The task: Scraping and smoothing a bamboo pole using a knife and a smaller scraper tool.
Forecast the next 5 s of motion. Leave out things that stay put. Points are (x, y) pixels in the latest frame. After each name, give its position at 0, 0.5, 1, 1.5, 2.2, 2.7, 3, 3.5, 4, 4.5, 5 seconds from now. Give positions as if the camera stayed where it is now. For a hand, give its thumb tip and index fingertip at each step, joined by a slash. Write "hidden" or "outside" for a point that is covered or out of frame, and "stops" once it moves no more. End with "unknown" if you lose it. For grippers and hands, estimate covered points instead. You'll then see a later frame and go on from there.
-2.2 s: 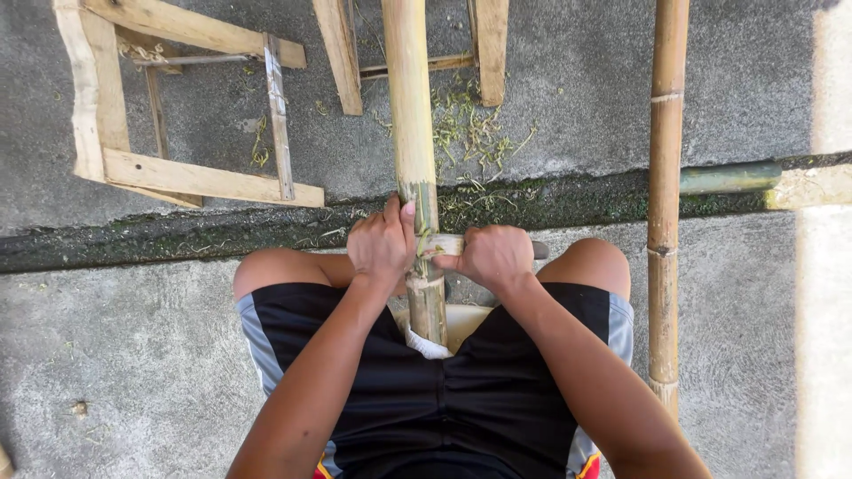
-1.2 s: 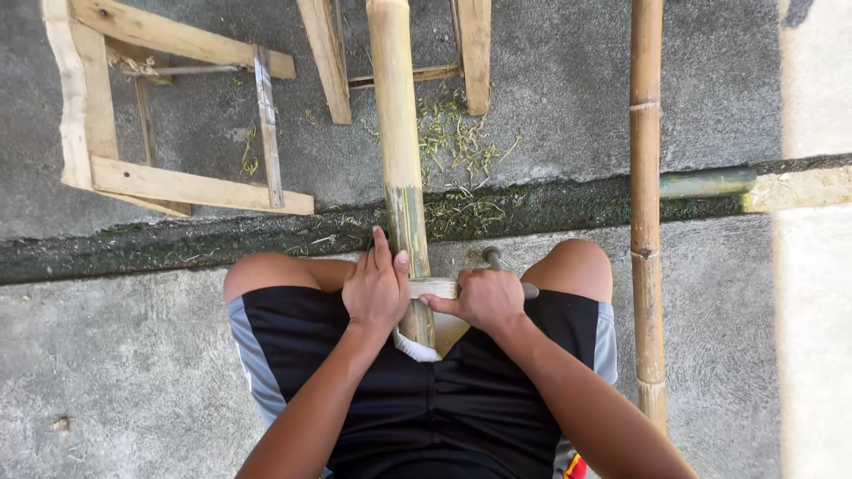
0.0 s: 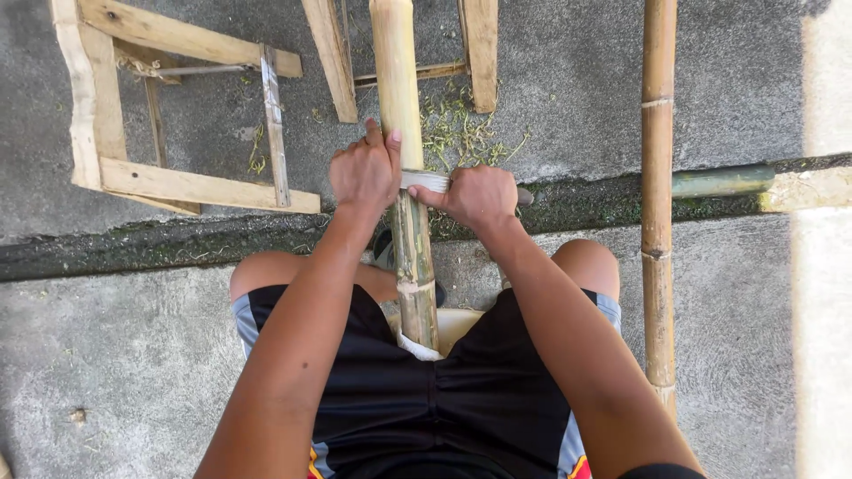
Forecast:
steel knife with dark handle: (431, 182) (436, 288) (439, 272) (427, 188) (428, 210) (430, 219) (429, 191) (433, 215) (430, 186) (428, 199) (439, 297)
left hand: (394, 136)/(370, 129) (397, 256)/(373, 231) (401, 236)/(384, 217) (392, 144)/(385, 166) (392, 163)/(386, 178) (395, 175)/(384, 187) (392, 150)/(384, 170) (395, 168)/(386, 179) (395, 140)/(386, 164) (397, 156)/(386, 173) (405, 258)/(391, 248)
right hand: (411, 198)/(463, 201) (422, 305)/(467, 284) (419, 288)/(471, 275) (405, 206)/(462, 208) (406, 226)/(460, 226) (408, 236)/(463, 232) (406, 211)/(462, 211) (409, 231)/(466, 227) (406, 204)/(462, 205) (407, 221)/(462, 221) (421, 313)/(474, 305)

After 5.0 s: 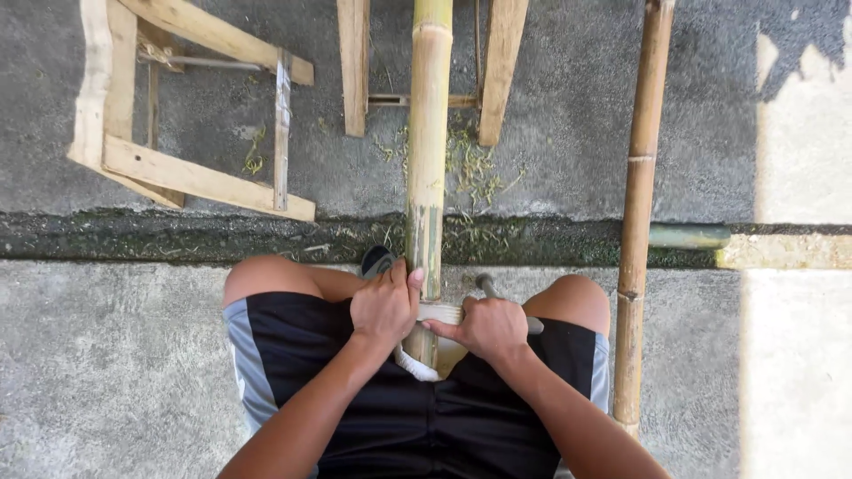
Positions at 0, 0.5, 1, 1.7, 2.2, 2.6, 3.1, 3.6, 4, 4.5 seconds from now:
steel knife with dark handle: (445, 314) (445, 303) (445, 290) (445, 290) (442, 253) (443, 263) (444, 286) (449, 245) (451, 243) (452, 272)
left hand: (417, 272)/(399, 261) (412, 263)/(401, 251) (412, 253)/(404, 244) (414, 246)/(407, 250) (414, 213)/(405, 221) (414, 225)/(405, 231) (415, 241)/(407, 244) (420, 211)/(408, 222) (425, 215)/(414, 226) (423, 228)/(413, 240)
right hand: (427, 328)/(475, 324) (425, 317)/(475, 312) (424, 306)/(476, 304) (425, 299)/(474, 291) (425, 281)/(478, 280) (425, 287)/(473, 285) (425, 297)/(476, 291) (428, 271)/(480, 267) (430, 271)/(484, 269) (433, 282)/(485, 279)

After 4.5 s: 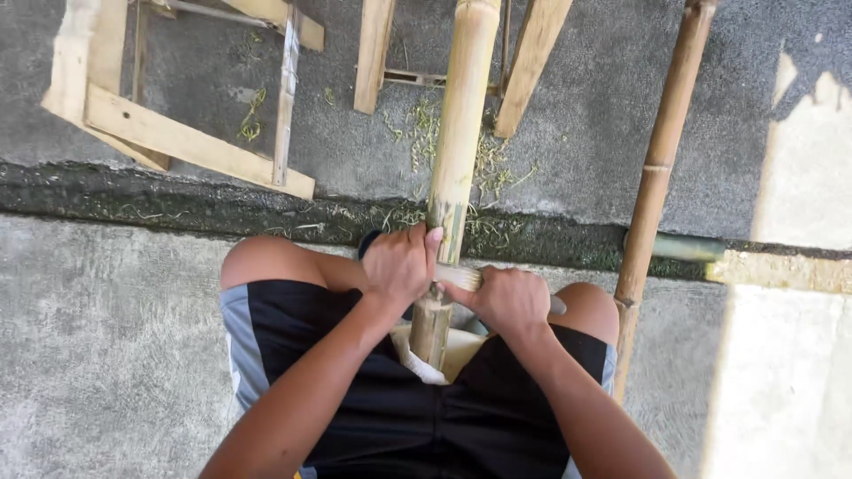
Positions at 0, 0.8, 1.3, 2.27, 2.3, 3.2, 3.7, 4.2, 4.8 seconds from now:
steel knife with dark handle: (462, 278) (462, 279) (463, 223) (462, 270) (461, 265) (466, 257) (461, 306) (463, 268) (465, 285)
left hand: (437, 232)/(423, 241) (436, 228)/(423, 225) (437, 196)/(424, 210) (437, 212)/(421, 221) (438, 210)/(422, 220) (447, 192)/(429, 206) (442, 251)/(421, 240) (440, 231)/(420, 227) (444, 218)/(426, 227)
right hand: (442, 287)/(493, 287) (443, 279)/(493, 281) (442, 261)/(493, 268) (441, 274)/(491, 276) (442, 271)/(492, 273) (447, 261)/(497, 268) (446, 311)/(494, 312) (442, 294)/(490, 296) (448, 283)/(494, 284)

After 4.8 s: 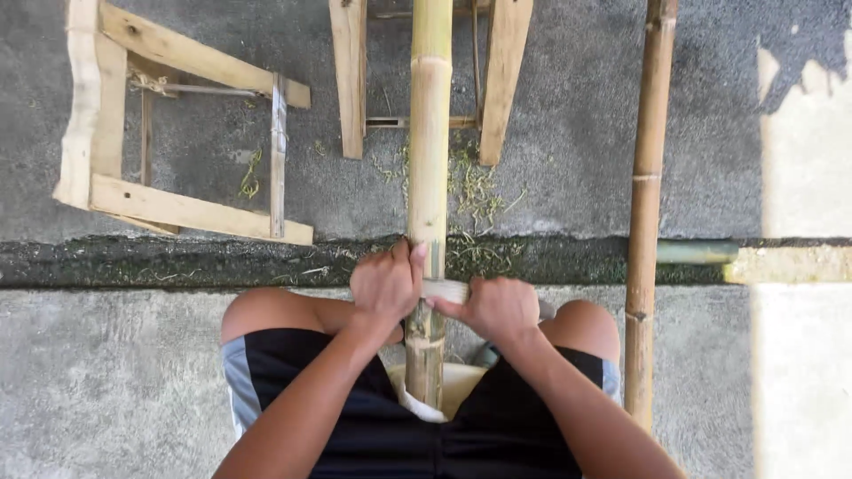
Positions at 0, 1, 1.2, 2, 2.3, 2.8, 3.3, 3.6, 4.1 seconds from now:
pale scraped bamboo pole: (427, 200) (425, 208) (428, 205) (425, 195) (430, 184) (408, 192) (408, 191) (411, 200) (404, 209)
steel knife with dark handle: (450, 291) (518, 224) (505, 222) (474, 216) (433, 271) (446, 256) (413, 286) (407, 275) (408, 302)
left hand: (421, 228)/(408, 238) (456, 312)/(404, 272) (457, 315)/(410, 272) (441, 303)/(406, 281) (440, 322)/(400, 293) (430, 340)/(383, 296) (427, 328)/(386, 287) (430, 329)/(387, 287) (423, 344)/(389, 297)
right hand: (431, 291)/(481, 287) (496, 241)/(506, 260) (492, 238)/(495, 253) (487, 239)/(490, 275) (453, 293)/(465, 329) (461, 281)/(449, 316) (424, 305)/(438, 313) (420, 299)/(433, 299) (423, 320)/(442, 331)

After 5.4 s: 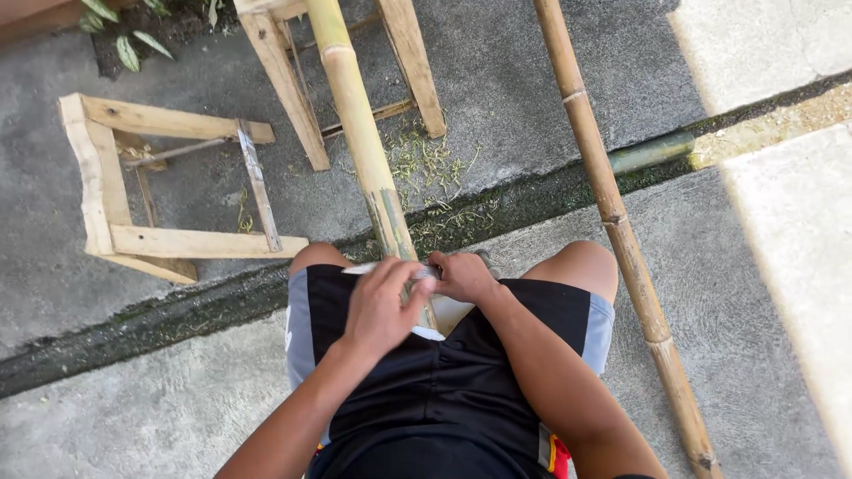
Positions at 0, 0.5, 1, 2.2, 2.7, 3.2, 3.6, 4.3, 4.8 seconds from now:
pale scraped bamboo pole: (373, 166) (391, 208) (395, 213) (386, 202) (379, 193) stops
steel knife with dark handle: (418, 271) (402, 253) (406, 247) (400, 252) (412, 249) (415, 257) stops
right hand: (418, 291)/(437, 270) (411, 278)/(434, 261) (408, 273)/(433, 258) (403, 269)/(432, 252) (400, 268)/(439, 253) stops

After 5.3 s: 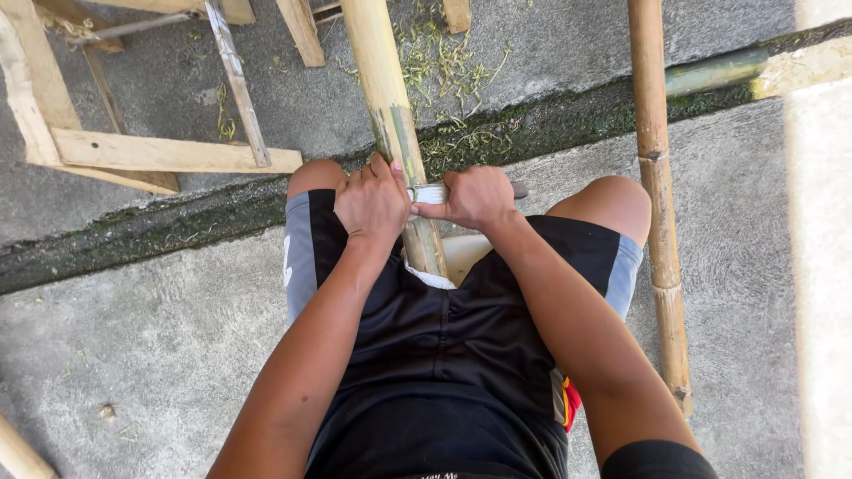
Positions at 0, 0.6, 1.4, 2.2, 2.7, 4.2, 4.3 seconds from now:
pale scraped bamboo pole: (395, 136) (395, 129) (393, 130) (397, 130) (395, 128) (391, 120) (393, 116)
steel knife with dark handle: (430, 194) (428, 180) (425, 178) (426, 176) stops
left hand: (395, 164)/(379, 168) (392, 148)/(379, 164) stops
right hand: (412, 212)/(459, 198) (409, 198)/(457, 186) (407, 198)/(456, 185) stops

